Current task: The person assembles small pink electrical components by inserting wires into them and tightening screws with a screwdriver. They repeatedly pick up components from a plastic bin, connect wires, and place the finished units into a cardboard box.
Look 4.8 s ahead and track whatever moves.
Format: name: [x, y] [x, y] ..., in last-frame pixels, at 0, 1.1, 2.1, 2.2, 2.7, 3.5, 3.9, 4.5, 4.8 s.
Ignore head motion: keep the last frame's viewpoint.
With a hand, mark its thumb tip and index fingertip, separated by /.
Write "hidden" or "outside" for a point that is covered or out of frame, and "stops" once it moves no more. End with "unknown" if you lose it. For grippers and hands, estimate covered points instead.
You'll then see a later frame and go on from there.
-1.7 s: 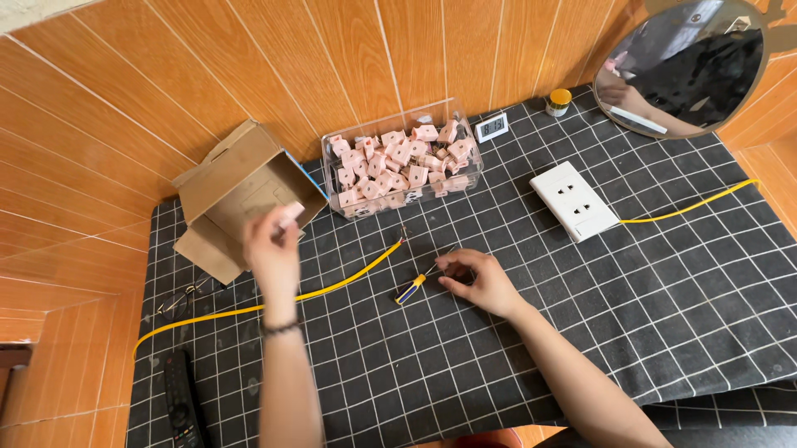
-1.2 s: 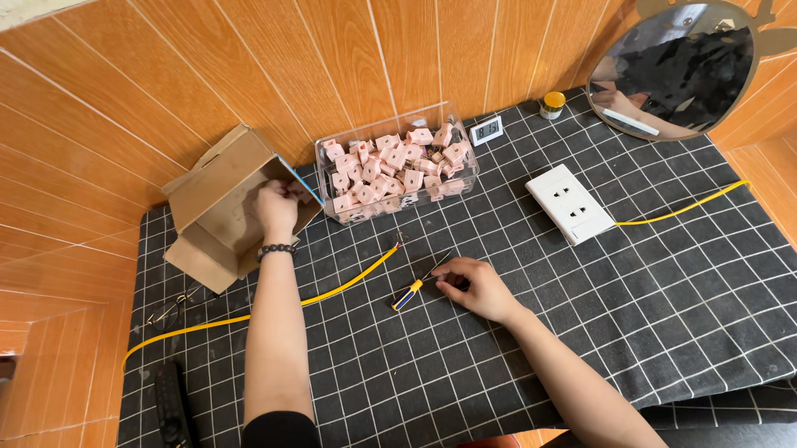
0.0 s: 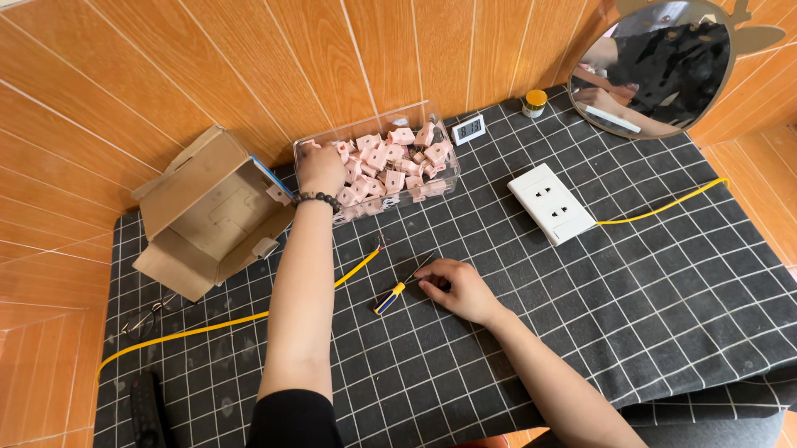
yellow and blue screwdriver: [396, 291] [396, 291] [381, 261] [388, 270] [394, 288] [390, 281] stops
pink plug body: hidden [400, 205] [452, 244] [453, 247] [454, 253] [449, 251] stops
left hand: [335, 161]/[330, 155] [403, 208]/[402, 192] [386, 264]/[383, 253] [392, 272]/[389, 258] [393, 291]/[397, 283] [388, 286]/[395, 279] [387, 282]/[396, 276] [386, 283]/[387, 260] [378, 277]/[385, 270]
right hand: [423, 284]/[416, 277] [445, 247]/[423, 253] [465, 247]/[448, 217] [466, 248]/[447, 218] [466, 252]/[446, 224] [460, 253]/[446, 228] [450, 255]/[443, 231] stops

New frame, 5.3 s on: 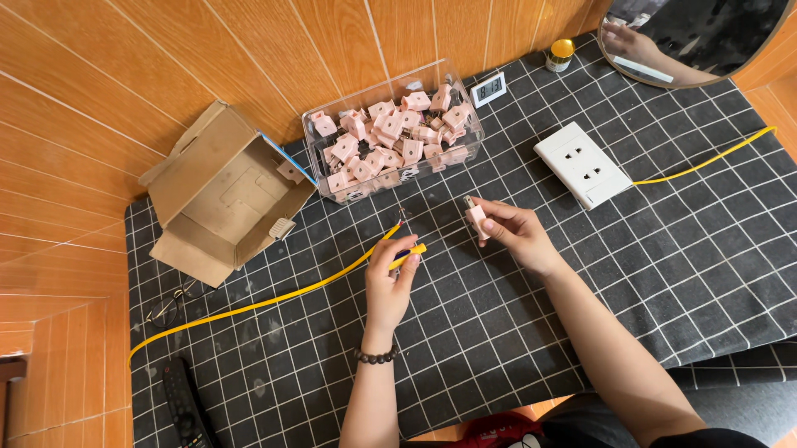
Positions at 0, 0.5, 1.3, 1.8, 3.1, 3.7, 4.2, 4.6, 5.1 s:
left hand: [417, 253]/[417, 236] [419, 258]/[414, 232] [401, 246]/[417, 253] [404, 246]/[417, 253] [403, 246]/[416, 251] [404, 245]/[419, 254] [413, 250]/[420, 252] [404, 246]/[416, 254] [405, 246]/[420, 251]

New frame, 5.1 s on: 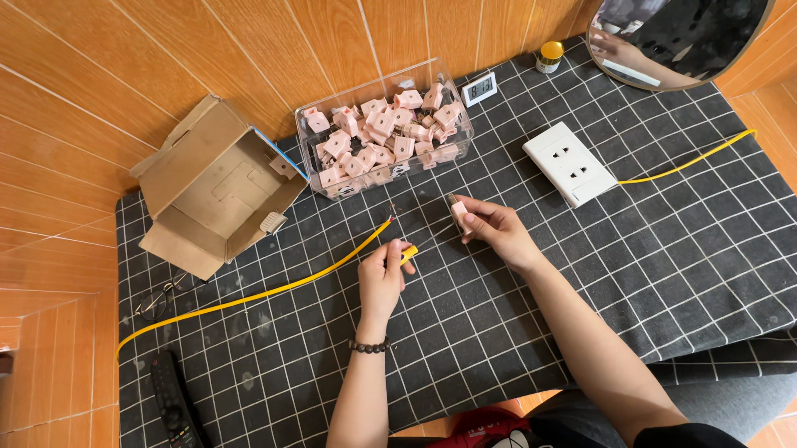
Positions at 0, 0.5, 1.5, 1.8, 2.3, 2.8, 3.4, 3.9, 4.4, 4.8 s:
pink plug body: [461, 217] [460, 215] [499, 202] stops
right hand: [465, 216]/[457, 198] [459, 217]/[455, 196] [494, 207]/[496, 184] [469, 222]/[465, 201] [451, 237]/[448, 219] [449, 234]/[445, 220] [440, 244]/[437, 232] [448, 239]/[442, 233] stops

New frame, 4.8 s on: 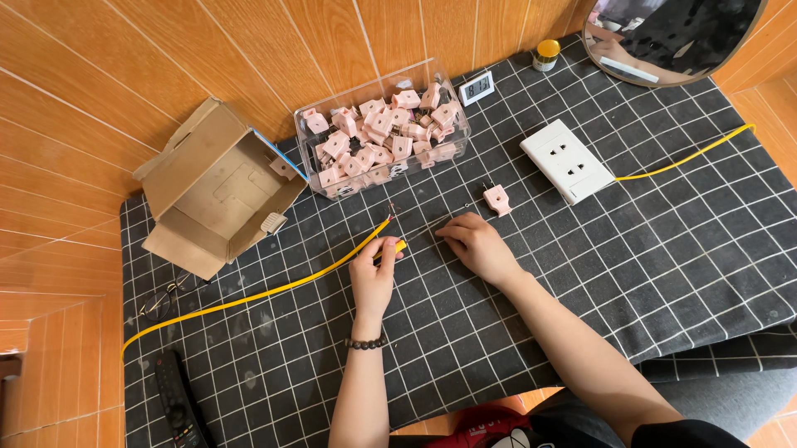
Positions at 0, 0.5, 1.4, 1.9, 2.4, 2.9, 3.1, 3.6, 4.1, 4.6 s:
yellow and blue screwdriver: [398, 246] [399, 246] [394, 245] [394, 245] [394, 245] [394, 245] [396, 245] [404, 254] [416, 282] [420, 285]
pink plug body: [497, 199] [497, 199] [497, 199] [497, 199] [497, 199] [494, 198] [492, 201] [457, 214] [435, 239] [432, 246]
left hand: [392, 240]/[400, 239] [391, 240]/[399, 240] [385, 240]/[393, 238] [386, 239]/[394, 238] [386, 239]/[395, 238] [385, 240]/[394, 237] [387, 240]/[396, 237] [422, 260]/[415, 240] [436, 262]/[421, 232] [439, 267]/[423, 234]
right hand: [447, 239]/[441, 233] [450, 230]/[442, 224] [453, 229]/[454, 211] [446, 238]/[441, 223] [440, 242]/[440, 238] [486, 215]/[497, 188] [489, 213]/[493, 188] [456, 224]/[458, 193] [440, 245]/[427, 224] [432, 249]/[420, 229]

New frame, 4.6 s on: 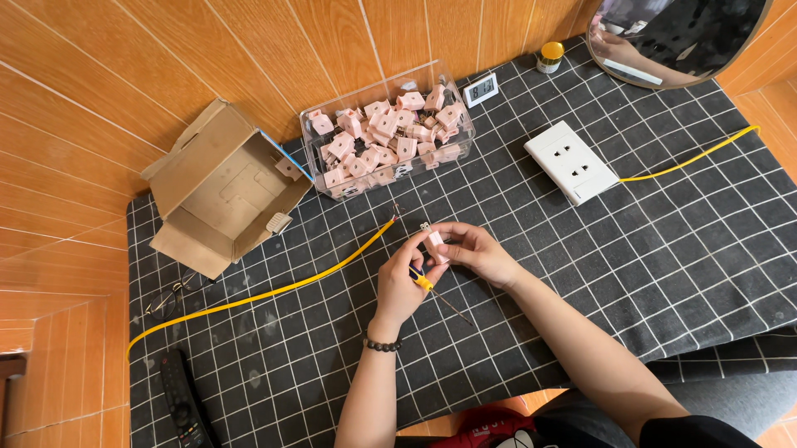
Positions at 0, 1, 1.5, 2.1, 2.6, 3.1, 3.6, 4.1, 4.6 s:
yellow and blue screwdriver: [425, 284] [385, 259] [386, 258] [401, 240] [402, 246] stops
pink plug body: [436, 245] [439, 243] [440, 240] [446, 231] [451, 227] [487, 204] stops
small metal plug prong: hidden hidden hidden hidden hidden [438, 230] [436, 241] [434, 252] [468, 209]
left hand: [443, 266]/[427, 233] [397, 241]/[380, 225] [397, 241]/[393, 233] [428, 254]/[396, 218] [404, 250]/[407, 231] stops
right hand: [436, 248]/[424, 229] [441, 240]/[429, 229] [434, 255]/[432, 226] [440, 247]/[444, 215] [443, 242]/[453, 206] [496, 203]/[508, 169] [437, 243]/[436, 236] [440, 243]/[435, 245] [476, 203]/[472, 206]

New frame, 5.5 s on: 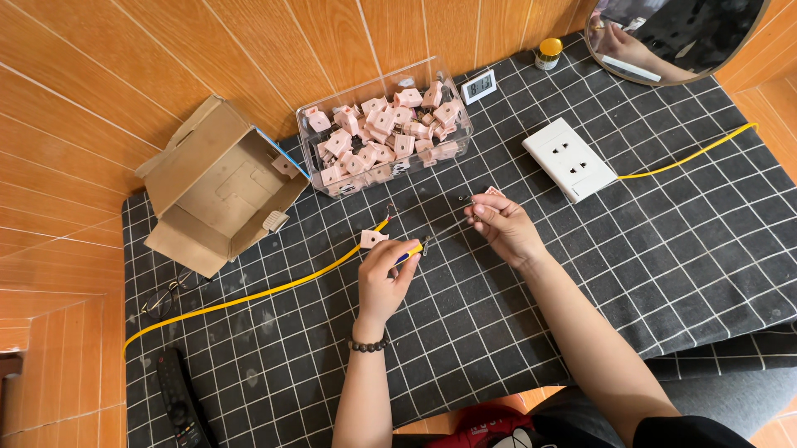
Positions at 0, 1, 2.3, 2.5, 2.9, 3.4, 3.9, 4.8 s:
small metal plug prong: [473, 215] [474, 216] [472, 213] [473, 212] [473, 213] [473, 213] [472, 219] [449, 222]
right hand: [477, 207]/[472, 197] [471, 212]/[471, 197] [465, 210]/[472, 199] [465, 210]/[473, 197] [465, 211]/[473, 199] [464, 210]/[472, 199] [467, 206]/[471, 196] [457, 223]/[458, 209]

